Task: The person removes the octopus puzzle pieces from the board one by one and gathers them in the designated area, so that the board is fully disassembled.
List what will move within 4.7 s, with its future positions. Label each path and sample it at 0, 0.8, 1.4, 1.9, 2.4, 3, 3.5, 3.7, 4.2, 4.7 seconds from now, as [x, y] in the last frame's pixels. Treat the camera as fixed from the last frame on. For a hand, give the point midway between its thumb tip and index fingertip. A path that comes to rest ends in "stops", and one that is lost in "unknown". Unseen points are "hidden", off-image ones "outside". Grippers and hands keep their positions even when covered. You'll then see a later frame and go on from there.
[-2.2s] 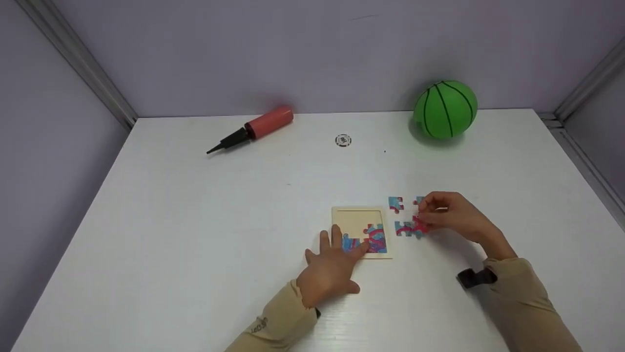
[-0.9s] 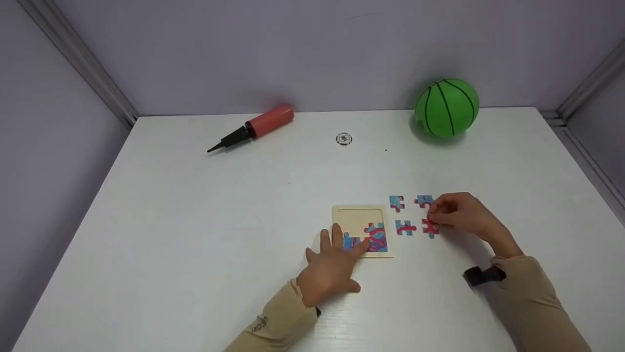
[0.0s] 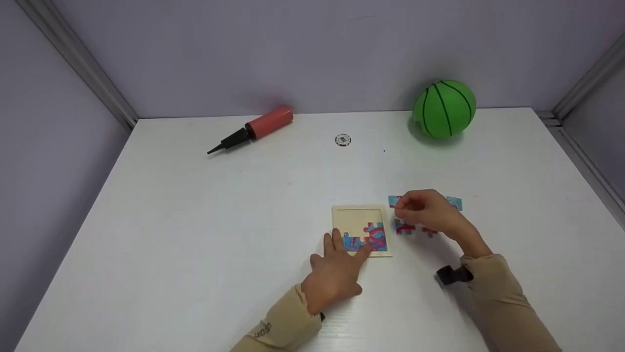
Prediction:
light blue and red puzzle piece: [375, 230] [375, 229] [375, 229] [375, 229] [376, 229] [375, 228] [374, 225] [375, 216] [400, 211] [441, 213]
right hand: [396, 211] [371, 225] [372, 224] [370, 225] [370, 226] [372, 224] [371, 219] [375, 211] [399, 208] [437, 207]

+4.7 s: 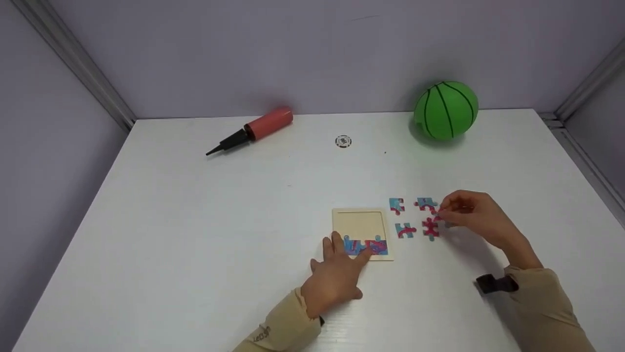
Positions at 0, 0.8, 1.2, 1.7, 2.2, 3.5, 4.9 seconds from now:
light blue and red puzzle piece: [442, 216] [460, 230] stops
right hand: [439, 210] [456, 224] [459, 221] [456, 214] [423, 212] [348, 234] [352, 223]

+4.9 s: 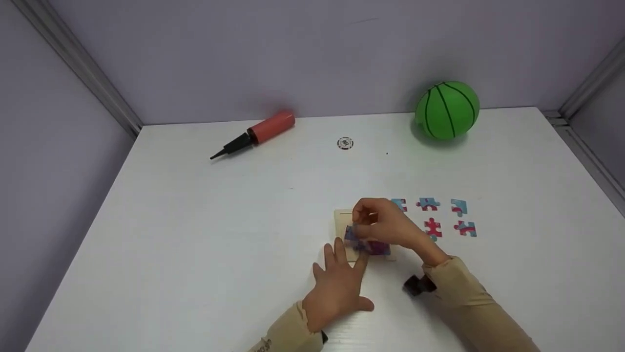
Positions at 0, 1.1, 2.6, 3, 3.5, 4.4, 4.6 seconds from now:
blue corner puzzle piece: [353, 235] [391, 241] [415, 259] stops
left hand: [370, 278] [371, 275] [369, 276] [372, 276] [384, 271] stops
right hand: [355, 224] [392, 230] [410, 248] [405, 244] [379, 232] [362, 236] [361, 238]

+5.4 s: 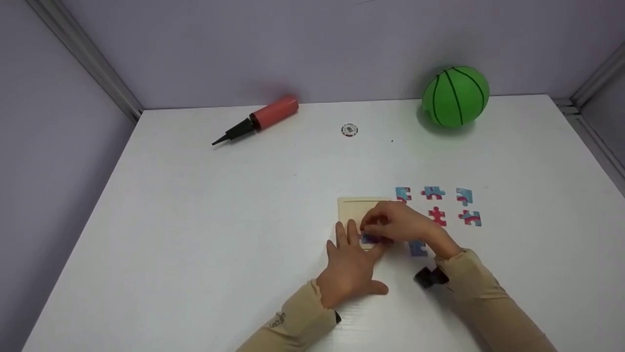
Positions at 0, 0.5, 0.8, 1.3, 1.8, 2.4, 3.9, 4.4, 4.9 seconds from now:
blue and magenta edge puzzle piece: [369, 239] [367, 238] [368, 236] [377, 220] [402, 221] [441, 248] stops
right hand: [363, 227] [366, 230] [367, 229] [378, 212] [402, 217] [437, 239] [429, 230] [389, 227] [385, 228]

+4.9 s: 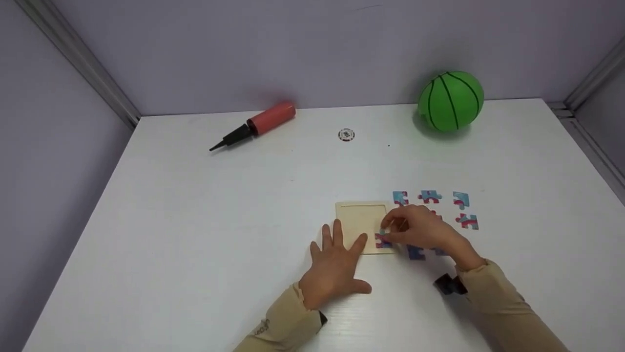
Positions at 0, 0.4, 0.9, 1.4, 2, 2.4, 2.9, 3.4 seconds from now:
magenta and blue corner puzzle piece: [384, 240] [383, 241] [385, 241] [391, 229] [439, 239] [465, 248] [473, 250] [474, 251]
right hand: [383, 233] [382, 234] [380, 233] [390, 218] [436, 230] [467, 237] [471, 242] [473, 237]

